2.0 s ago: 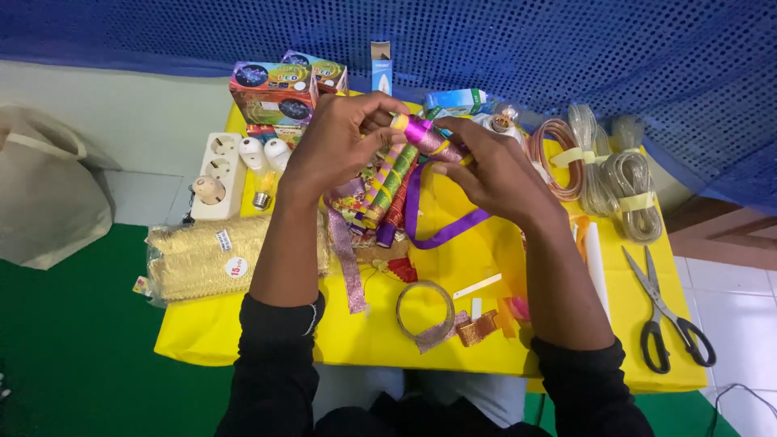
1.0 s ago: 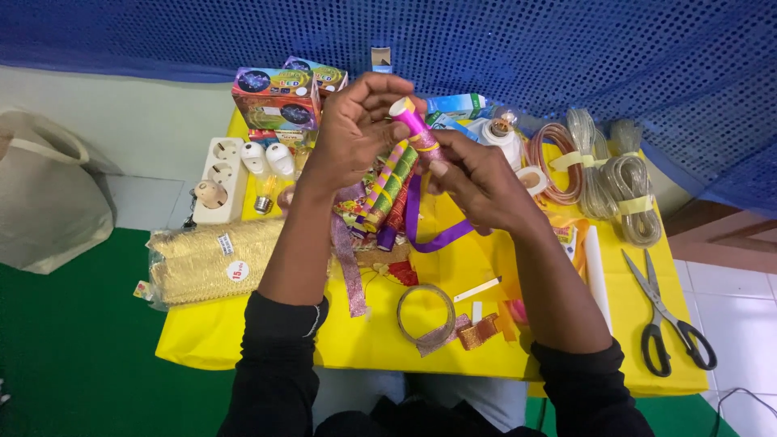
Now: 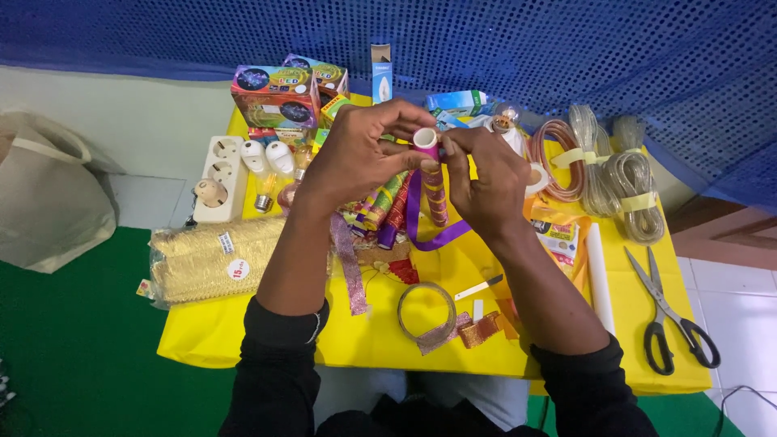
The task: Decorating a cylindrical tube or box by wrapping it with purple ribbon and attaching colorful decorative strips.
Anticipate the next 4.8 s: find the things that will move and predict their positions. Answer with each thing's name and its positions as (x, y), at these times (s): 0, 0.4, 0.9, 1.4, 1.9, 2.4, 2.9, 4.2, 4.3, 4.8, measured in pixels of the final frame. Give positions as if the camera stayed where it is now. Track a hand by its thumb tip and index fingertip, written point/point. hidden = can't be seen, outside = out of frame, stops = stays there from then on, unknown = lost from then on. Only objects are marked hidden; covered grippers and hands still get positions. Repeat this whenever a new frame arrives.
pink glitter tube with yellow spiral: (433, 185) (432, 183) (425, 143) (461, 141) (441, 132) (424, 103) (442, 115) (341, 103) (346, 101) (357, 103)
purple satin ribbon: (419, 243) (419, 243) (419, 243) (419, 243) (419, 243) (419, 243) (419, 243) (413, 247) (412, 248) (442, 182)
left hand: (433, 164)/(435, 124) (431, 153)/(442, 114) (419, 130)/(417, 114) (412, 140)/(416, 91) (398, 121)/(400, 105) (358, 83)/(344, 45) (366, 104)/(363, 90) (363, 105)/(349, 70) (369, 107)/(361, 73) (386, 103)/(382, 73)
right hand: (455, 142)/(441, 134) (452, 147)/(439, 142) (424, 154)/(438, 118) (448, 152)/(450, 123) (450, 164)/(466, 117) (483, 139)/(488, 111) (513, 120)/(511, 106) (406, 251)/(427, 230) (411, 240)/(421, 219) (452, 156)/(461, 159)

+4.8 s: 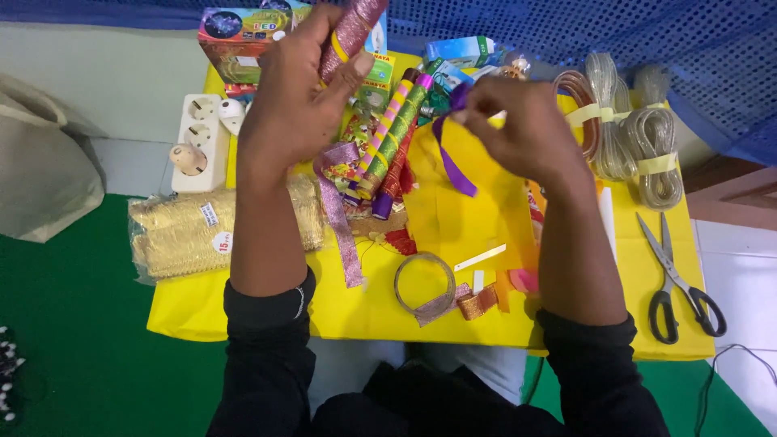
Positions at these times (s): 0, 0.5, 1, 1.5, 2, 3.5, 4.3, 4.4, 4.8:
pink glitter tube with yellow spiral: (340, 51) (395, 92) (421, 114) (421, 115) (392, 99) (370, 78) (402, 99) (409, 92) (414, 100)
purple satin ribbon: (442, 146) (469, 99) (461, 120) (459, 114) (451, 98) (434, 129) (473, 132) (485, 137) (494, 153)
left hand: (375, 50)/(371, 12) (438, 86)/(433, 64) (464, 133)/(465, 105) (459, 131)/(463, 93) (438, 94)/(444, 82) (426, 60)/(413, 54) (453, 85)/(429, 84) (433, 71)/(431, 83) (445, 82)/(436, 82)
right hand: (454, 115)/(465, 119) (487, 80)/(491, 75) (495, 68)/(499, 57) (481, 79)/(485, 35) (450, 95)/(456, 62) (444, 114)/(440, 112) (499, 58)/(494, 51) (501, 61)/(493, 56) (483, 73)/(475, 66)

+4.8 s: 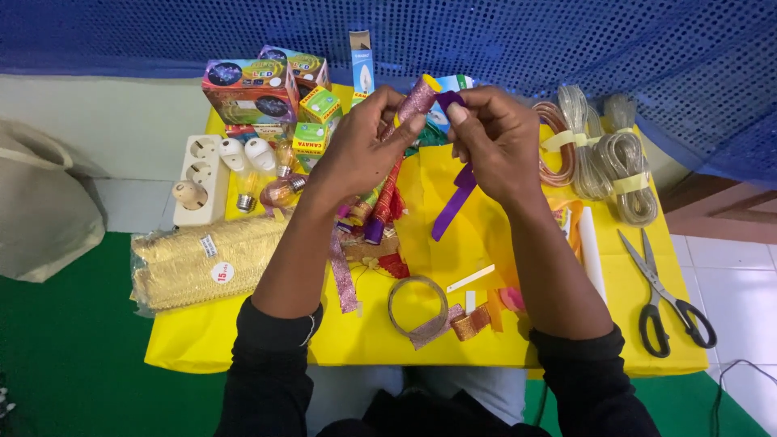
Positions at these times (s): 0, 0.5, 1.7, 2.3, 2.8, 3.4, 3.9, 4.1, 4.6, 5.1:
pink glitter tube with yellow spiral: (395, 134) (313, 118) (270, 237) (310, 276) (312, 269) (313, 267) (320, 236) (342, 205) (351, 163) (347, 160)
purple satin ribbon: (465, 177) (442, 213) (444, 193) (448, 193) (431, 204) (422, 204) (407, 199) (416, 183) (428, 168) (426, 183)
left hand: (421, 117)/(414, 118) (340, 75)/(341, 64) (295, 199)/(291, 198) (333, 251)/(329, 249) (335, 239)/(333, 235) (330, 238)/(329, 236) (332, 199)/(343, 192) (359, 162)/(365, 150) (381, 137)/(378, 121) (389, 134)/(392, 116)
right hand: (455, 108)/(448, 103) (409, 156)/(412, 156) (383, 264)/(365, 263) (377, 268)/(376, 269) (361, 315)/(373, 310) (345, 286)/(341, 291) (385, 161)/(381, 163) (398, 131)/(392, 132) (428, 106)/(425, 112) (421, 123)/(415, 139)

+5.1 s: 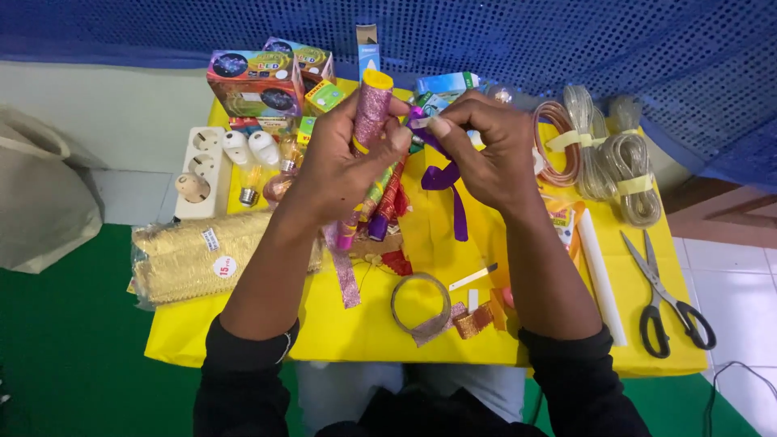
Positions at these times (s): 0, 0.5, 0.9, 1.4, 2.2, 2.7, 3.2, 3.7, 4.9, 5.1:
pink glitter tube with yellow spiral: (362, 152) (362, 149) (364, 161) (368, 194) (331, 281) (333, 282) (333, 283) (337, 280) (325, 277) (333, 252)
purple satin ribbon: (439, 177) (441, 180) (457, 169) (456, 219) (438, 210) (441, 211) (440, 213) (440, 214) (456, 226) (454, 225)
left hand: (407, 126)/(409, 108) (403, 136)/(405, 133) (410, 152)/(410, 149) (398, 195)/(387, 167) (374, 263)/(370, 243) (372, 260)/(369, 238) (366, 269)/(375, 243) (378, 259)/(385, 237) (364, 261)/(365, 246) (361, 249)/(358, 231)
right hand: (437, 116)/(430, 132) (435, 119)/(431, 139) (472, 102)/(472, 120) (413, 165)/(407, 153) (393, 181)/(401, 175) (400, 178)/(405, 171) (395, 184)/(405, 179) (395, 185)/(398, 177) (392, 191)/(391, 183) (392, 192)/(393, 185)

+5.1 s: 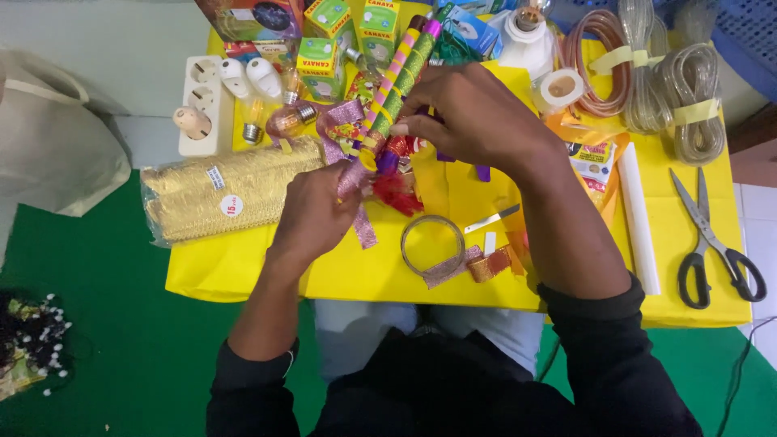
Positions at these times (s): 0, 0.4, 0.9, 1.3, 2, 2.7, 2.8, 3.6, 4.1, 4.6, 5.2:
pink glitter tube with yellow spiral: (338, 194) (344, 132) (347, 116) (337, 116) (324, 128) (333, 133) (336, 131) (341, 138) (336, 138) (340, 139) (357, 140)
purple satin ribbon: (467, 163) (480, 172) (479, 168) (477, 168) (454, 113) (476, 172) (458, 146) (432, 108) (399, 101) (375, 72) (418, 94)
red tassel: (395, 192) (383, 163) (394, 148) (392, 143) (417, 122) (409, 139) (414, 129) (414, 130) (405, 147) (406, 138) (404, 137)
left hand: (367, 191)/(364, 172) (374, 131)/(371, 135) (380, 115)/(381, 123) (373, 115)/(374, 123) (359, 93)/(357, 94) (363, 93)/(365, 101) (363, 94)/(366, 102) (361, 99)/(364, 93) (362, 96)/(364, 95) (354, 101)/(369, 101) (368, 99)/(360, 82)
right hand: (396, 125)/(399, 117) (386, 139)/(384, 125) (396, 115)/(384, 117) (391, 112)/(382, 117) (418, 60)/(430, 42) (391, 93)/(384, 98) (410, 72)/(401, 74) (412, 63)/(398, 50) (372, 103)/(382, 97) (380, 81)/(393, 86) (391, 72)/(380, 76)

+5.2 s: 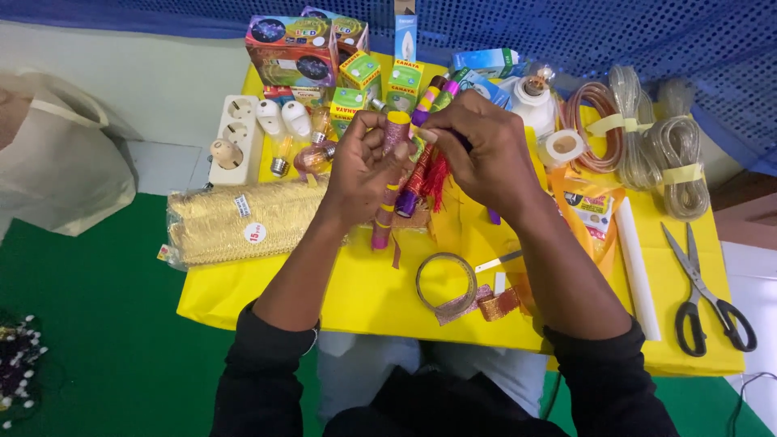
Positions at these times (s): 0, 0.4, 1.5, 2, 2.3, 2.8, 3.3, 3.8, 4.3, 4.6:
purple satin ribbon: (452, 143) (456, 147) (449, 156) (461, 148) (464, 176) (456, 185) (455, 187) (420, 156) stops
left hand: (404, 144)/(396, 129) (408, 149)/(413, 116) (401, 144)/(413, 125) (389, 136)/(406, 130) (382, 135)/(405, 132) (384, 143)/(410, 130) (382, 142)/(404, 133) (396, 149)/(411, 136) stops
right hand: (429, 123)/(419, 126) (430, 131)/(420, 129) (426, 145)/(420, 139) (432, 140)/(423, 132) (448, 127)/(432, 107) (434, 142)/(417, 133) (432, 145)/(419, 140) (428, 143)/(418, 141) stops

